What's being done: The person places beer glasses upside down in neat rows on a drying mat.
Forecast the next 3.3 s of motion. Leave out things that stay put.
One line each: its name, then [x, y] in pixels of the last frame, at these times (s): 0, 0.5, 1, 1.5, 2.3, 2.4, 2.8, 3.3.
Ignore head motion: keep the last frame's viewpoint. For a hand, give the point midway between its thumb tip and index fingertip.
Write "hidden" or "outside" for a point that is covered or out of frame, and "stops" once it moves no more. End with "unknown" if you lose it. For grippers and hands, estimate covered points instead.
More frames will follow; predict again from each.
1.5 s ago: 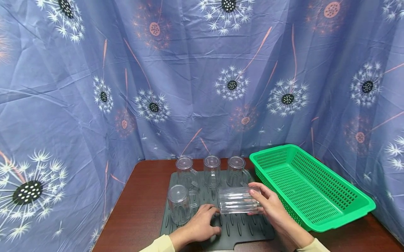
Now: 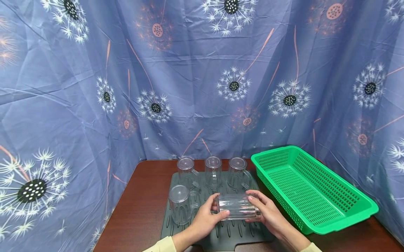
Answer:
clear beer glass: [237, 206] [234, 204] [231, 202] [229, 201] [224, 200] [223, 201] [222, 204] hidden
left hand: [228, 202] [227, 199] [227, 193] [230, 192] [229, 193] stops
right hand: [251, 194] [250, 195] [249, 198] [248, 201] [248, 206] stops

